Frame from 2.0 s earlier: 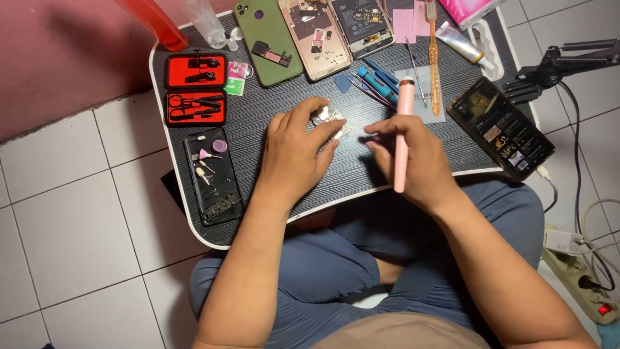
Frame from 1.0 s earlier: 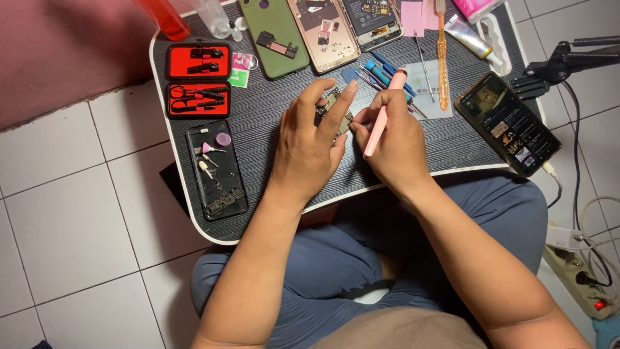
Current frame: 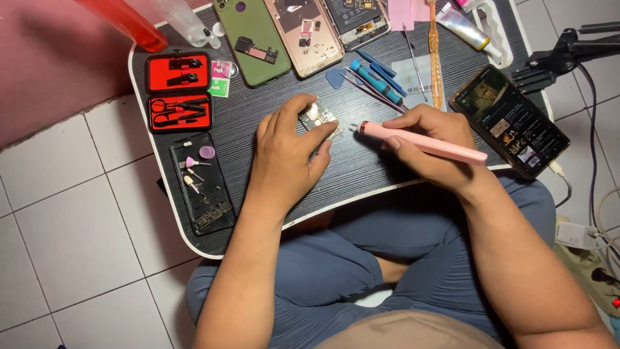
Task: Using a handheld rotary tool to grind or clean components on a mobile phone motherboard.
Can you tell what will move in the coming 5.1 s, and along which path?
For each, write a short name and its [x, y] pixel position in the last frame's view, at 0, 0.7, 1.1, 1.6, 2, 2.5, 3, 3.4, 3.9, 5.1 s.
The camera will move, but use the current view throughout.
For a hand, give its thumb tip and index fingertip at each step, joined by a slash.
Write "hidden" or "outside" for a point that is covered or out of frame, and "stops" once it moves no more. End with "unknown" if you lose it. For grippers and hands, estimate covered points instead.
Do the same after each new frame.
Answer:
pink pen-shaped rotary tool: [420, 142] [408, 148] [407, 148] [401, 158] [394, 167] [392, 161] stops
left hand: [328, 140]/[335, 126] [330, 139]/[335, 129] [329, 135]/[336, 126] [328, 140]/[318, 88] [329, 141]/[313, 86] [329, 141]/[313, 86] [329, 140]/[313, 85] [329, 139]/[313, 82] stops
right hand: [390, 139]/[387, 125] [380, 146]/[379, 134] [380, 146]/[379, 134] [375, 152]/[379, 141] [370, 156]/[375, 147] [369, 154]/[375, 144] [370, 152]/[373, 143] stops

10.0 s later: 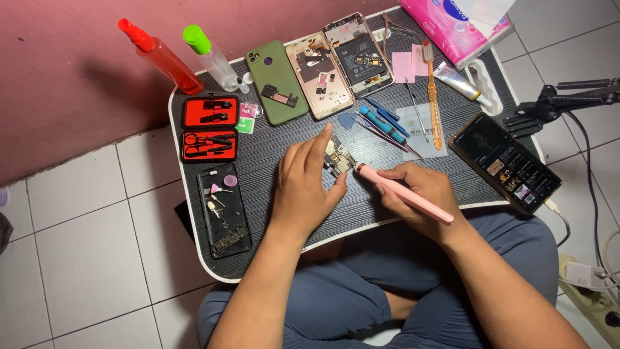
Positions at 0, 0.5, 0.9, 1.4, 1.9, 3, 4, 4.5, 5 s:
pink pen-shaped rotary tool: [403, 192] [402, 194] [403, 193] [403, 194] [406, 195] [394, 210] stops
right hand: [381, 187]/[384, 179] [381, 188]/[384, 180] [381, 187]/[384, 180] [381, 187]/[383, 179] [381, 186]/[385, 179] [380, 210]/[381, 194] [377, 208]/[383, 194] [380, 203]/[382, 193] [381, 205]/[386, 196]

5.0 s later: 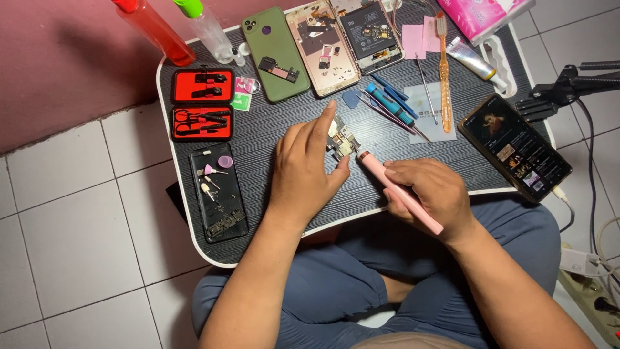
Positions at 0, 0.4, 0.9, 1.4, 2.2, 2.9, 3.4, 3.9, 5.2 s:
right hand: [386, 189]/[392, 179] [390, 187]/[394, 178] [386, 177]/[391, 167] [380, 179]/[388, 171] [379, 175]/[387, 168] [381, 177]/[388, 168] [380, 176]/[387, 166] [378, 176]/[386, 167] [382, 177]/[392, 169]

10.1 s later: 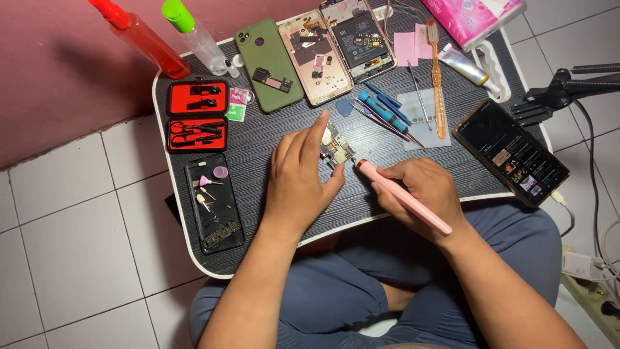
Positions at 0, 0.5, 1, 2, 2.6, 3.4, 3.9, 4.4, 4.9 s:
pink pen-shaped rotary tool: [403, 197] [405, 194] [383, 164] [374, 162] [373, 161] [432, 174] [416, 181] stops
left hand: [339, 163]/[325, 111] [339, 163]/[327, 112] [342, 164]/[330, 113] [341, 165]/[332, 118] [339, 159]/[340, 125] [341, 168]/[341, 147] [340, 167]/[341, 155] stops
right hand: [380, 187]/[387, 177] [382, 183]/[388, 172] [354, 161]/[373, 147] [351, 159]/[367, 145] [350, 163]/[366, 143] [397, 168]/[387, 153] [386, 176]/[383, 164] stops

